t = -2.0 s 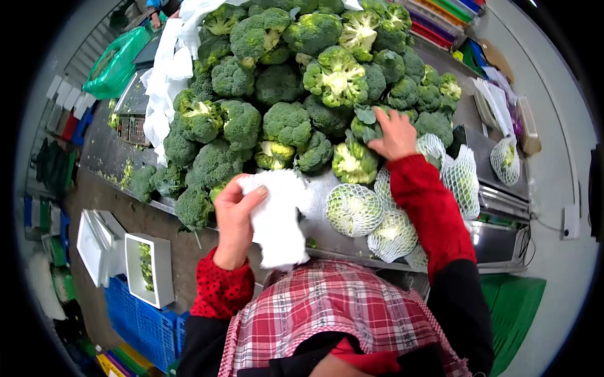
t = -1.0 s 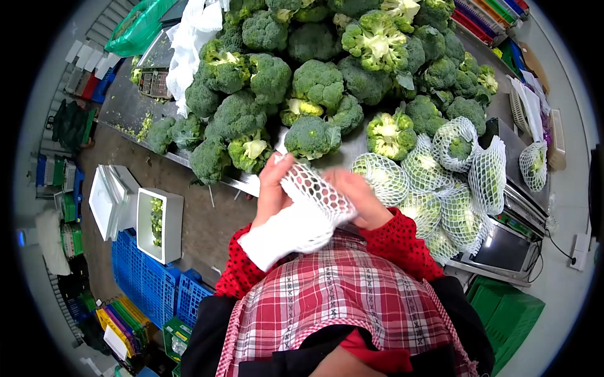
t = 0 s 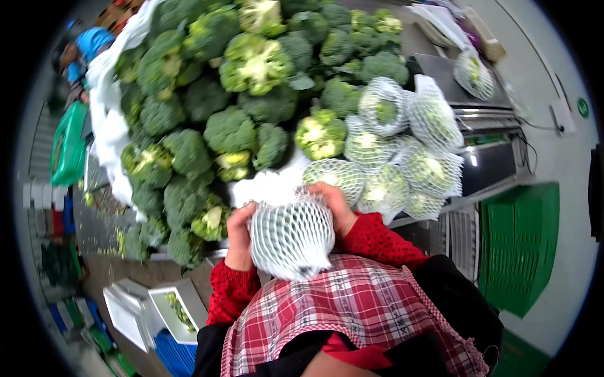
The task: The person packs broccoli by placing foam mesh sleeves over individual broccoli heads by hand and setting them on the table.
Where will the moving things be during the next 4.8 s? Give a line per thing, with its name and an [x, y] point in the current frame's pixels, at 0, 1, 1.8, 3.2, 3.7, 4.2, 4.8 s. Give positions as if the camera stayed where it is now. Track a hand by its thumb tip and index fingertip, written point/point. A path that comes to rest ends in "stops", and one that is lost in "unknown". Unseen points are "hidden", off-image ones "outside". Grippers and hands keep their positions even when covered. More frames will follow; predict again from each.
white foam mesh sleeve: [291, 236] [298, 136] stops
broccoli head: [291, 234] [299, 138] stops
light green broccoli head: [321, 134] [317, 134] [228, 193] [216, 209] stops
broccoli head: [342, 97] [333, 96] [275, 180] stops
large broccoli head: [383, 69] [383, 69] [383, 69] [421, 124] [347, 97] [183, 114] [194, 123]
broccoli head: hidden hidden hidden [312, 117] [188, 178] [175, 184] [188, 197]
left hand: [254, 208]/[269, 197] [327, 140]/[341, 115] [231, 210]/[212, 183] [317, 112]/[304, 92] [167, 195]/[154, 192] [194, 213]/[169, 217] [192, 239]/[171, 240]
right hand: [308, 195]/[299, 197] [346, 109]/[339, 85] [292, 148]/[283, 130] [449, 114]/[422, 98] [371, 94]/[348, 74] [180, 140]/[178, 80] [244, 204]/[231, 169]

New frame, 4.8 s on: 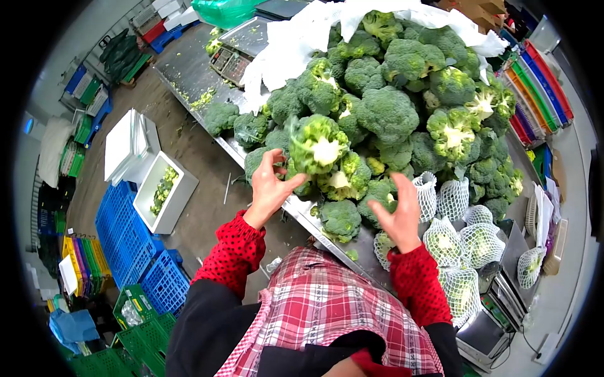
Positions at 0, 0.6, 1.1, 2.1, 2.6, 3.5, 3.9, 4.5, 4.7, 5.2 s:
broccoli head: [318, 144] [338, 112] [324, 132] [312, 136] stops
broccoli head: hidden hidden hidden [339, 168] [347, 170] [347, 170] [347, 170] [331, 185] [327, 187] [340, 255]
white foam mesh sleeve: hidden hidden hidden [272, 62] [340, 236] [349, 233] [346, 215] [327, 193] [325, 194] [340, 255]
left hand: [302, 175]/[283, 155] [330, 142]/[341, 125] [304, 154]/[290, 119] [273, 72]/[278, 66] [375, 195]/[379, 187] [329, 219]/[343, 214] [350, 189]/[357, 181] [310, 167]/[312, 159] [294, 172]/[299, 168] [333, 223]/[341, 231]
right hand: [374, 200]/[396, 174] [343, 149]/[347, 132] [321, 149]/[359, 122] [322, 161]/[326, 139] [392, 182]/[398, 181] [387, 224]/[374, 219] [370, 224]/[368, 216] [360, 199]/[353, 199] [361, 191]/[356, 186] [363, 227]/[351, 225]

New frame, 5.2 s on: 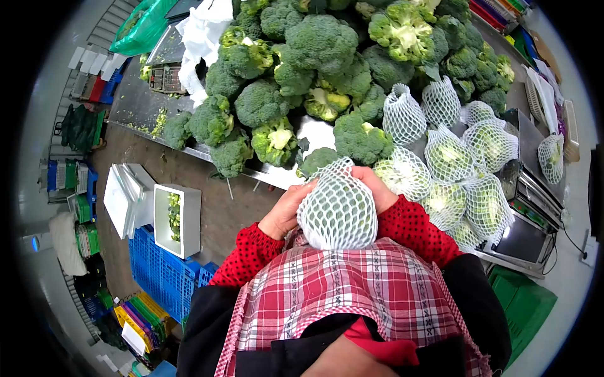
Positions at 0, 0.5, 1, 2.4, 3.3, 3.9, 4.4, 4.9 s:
broccoli head: [337, 209] [437, 200] [454, 120] [450, 130] stops
white foam mesh sleeve: [337, 209] [435, 202] [453, 120] [450, 130] stops
small broccoli head: [319, 162] [319, 162] [319, 162] [319, 162] [319, 162] [349, 210] [354, 208] [502, 174]
white foam mesh sleeve: hidden hidden hidden [390, 209] [327, 188] [346, 214] [349, 208] [500, 174]
left hand: [313, 180]/[327, 183] [424, 165]/[433, 164] [449, 173]/[450, 163] [344, 196]/[341, 198] [306, 172]/[307, 155] [325, 181]/[337, 180] [328, 183]/[344, 182] [451, 107]/[446, 78]
right hand: [345, 171]/[330, 175] [475, 170]/[468, 150] [439, 129]/[447, 109] [376, 172]/[365, 180] [353, 191]/[351, 188] [372, 186]/[361, 186] [385, 205]/[382, 184] [524, 165]/[525, 165]

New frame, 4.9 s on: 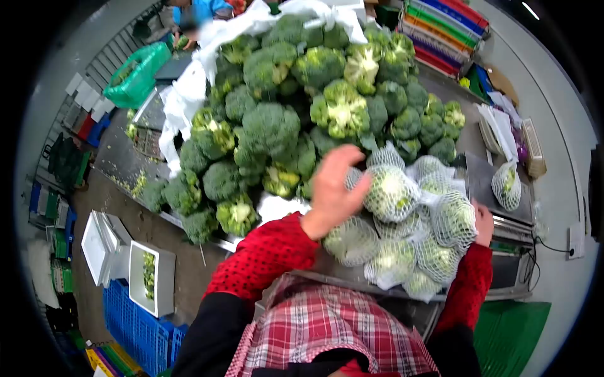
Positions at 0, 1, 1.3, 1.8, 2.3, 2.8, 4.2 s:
broccoli head: [305, 220] [305, 220] [305, 220] [304, 234] [286, 225] [267, 238] [278, 223]
white foam mesh sleeve: hidden [302, 210] [323, 260] [337, 300] [309, 273] [292, 267] [279, 240]
left hand: [369, 176]/[361, 153] [300, 165]/[297, 163] [307, 193]/[302, 189] [309, 239]/[309, 223] [268, 222]/[263, 225] [277, 259]/[279, 255] [253, 235]/[257, 227]
right hand: [473, 204]/[475, 204] [330, 173]/[332, 176] [320, 176]/[322, 190] [341, 268]/[329, 254] [331, 247]/[326, 240] [308, 252]/[300, 247] [320, 200]/[302, 212]

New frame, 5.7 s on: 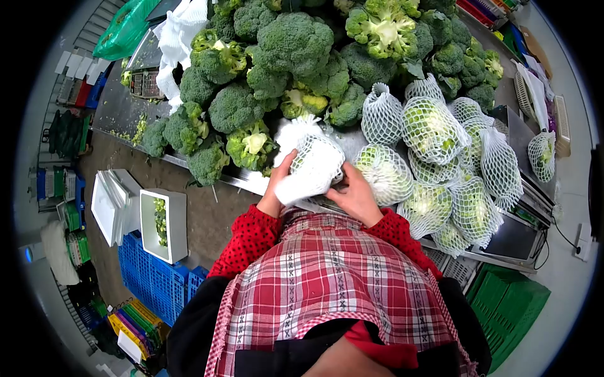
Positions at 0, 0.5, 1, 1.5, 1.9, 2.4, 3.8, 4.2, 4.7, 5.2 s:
broccoli head: [316, 160] [297, 164] [291, 165] [478, 117] [494, 108] stops
large broccoli head: [294, 44] [294, 44] [294, 44] [294, 44] [294, 44] [294, 44] [295, 37] [333, 104] [336, 209] [493, 164]
white foam mesh sleeve: [311, 165] [297, 172] [291, 163] [472, 109] [488, 106] stops
white foam mesh sleeve: [328, 225] [328, 225] [328, 225] [362, 222] [377, 154] [390, 170] [296, 57] [332, 132] [336, 209] [493, 164]
left hand: [292, 153]/[308, 149] [277, 220]/[285, 204] [279, 188]/[255, 165] [368, 206]/[377, 171] [367, 142]/[364, 124] [367, 170]/[362, 132] [253, 56]/[258, 48] [286, 92]/[285, 103] [323, 182]/[336, 173] [445, 191]/[437, 181]
right hand: [327, 189]/[343, 164] [325, 179]/[327, 164] [308, 165]/[318, 147] [510, 129]/[495, 114] [501, 112]/[515, 108] [398, 113]/[390, 98] [331, 48]/[330, 39] [383, 78]/[365, 86] [379, 185]/[383, 159] [528, 148]/[514, 142]

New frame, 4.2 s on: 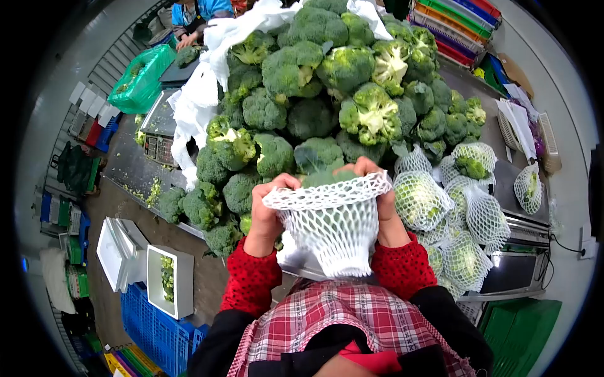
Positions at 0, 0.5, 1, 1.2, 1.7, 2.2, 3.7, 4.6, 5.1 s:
large broccoli head: [330, 198] [337, 278] [473, 218] [463, 213] stops
white foam mesh sleeve: [330, 221] [337, 278] [473, 218] [463, 213] stops
white foam mesh sleeve: hidden hidden hidden hidden hidden [331, 221] [323, 245] [384, 227] [378, 108]
large broccoli head with pale stalk: [370, 114] [370, 114] [370, 114] [370, 114] [370, 114] [370, 114] [370, 114] [370, 114] [374, 102]
left hand: [293, 194]/[292, 201] [325, 257]/[336, 248] [430, 254]/[424, 245] [400, 234]/[395, 225] [229, 54]/[214, 46] [324, 212]/[332, 190] [313, 199]/[319, 202] [369, 206]/[373, 199] [353, 88]/[346, 83]
right hand: [368, 177]/[355, 184] [372, 258]/[375, 236] [505, 197]/[492, 194] [487, 198]/[494, 189] [332, 182]/[333, 161] [347, 163]/[344, 145] [359, 222]/[353, 222] [407, 207]/[398, 191] [400, 108]/[397, 106]

